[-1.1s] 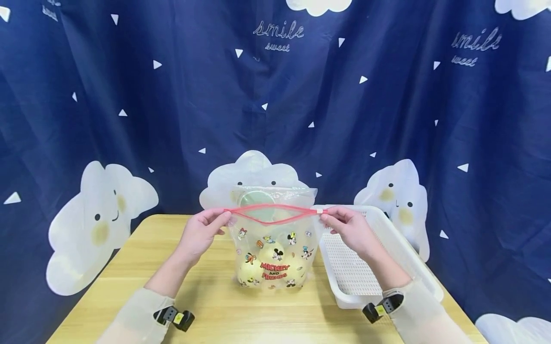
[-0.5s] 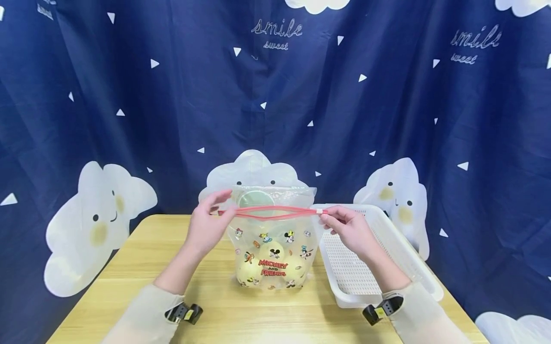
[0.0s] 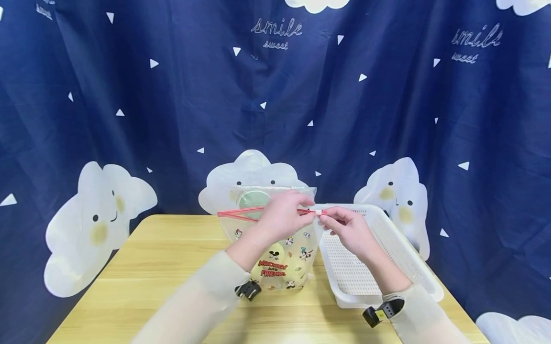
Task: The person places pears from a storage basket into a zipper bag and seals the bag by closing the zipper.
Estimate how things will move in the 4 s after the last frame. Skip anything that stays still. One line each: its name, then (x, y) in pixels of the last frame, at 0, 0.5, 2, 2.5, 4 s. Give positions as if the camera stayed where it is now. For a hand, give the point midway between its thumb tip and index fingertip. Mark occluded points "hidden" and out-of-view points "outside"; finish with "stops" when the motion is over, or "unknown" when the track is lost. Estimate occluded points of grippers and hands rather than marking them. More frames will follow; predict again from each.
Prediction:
clear Mickey zipper bag with pears: (275, 249) (276, 250) (274, 251) (273, 250) (270, 238)
left hand: (313, 210) (318, 215) (247, 219) (222, 218) (229, 219)

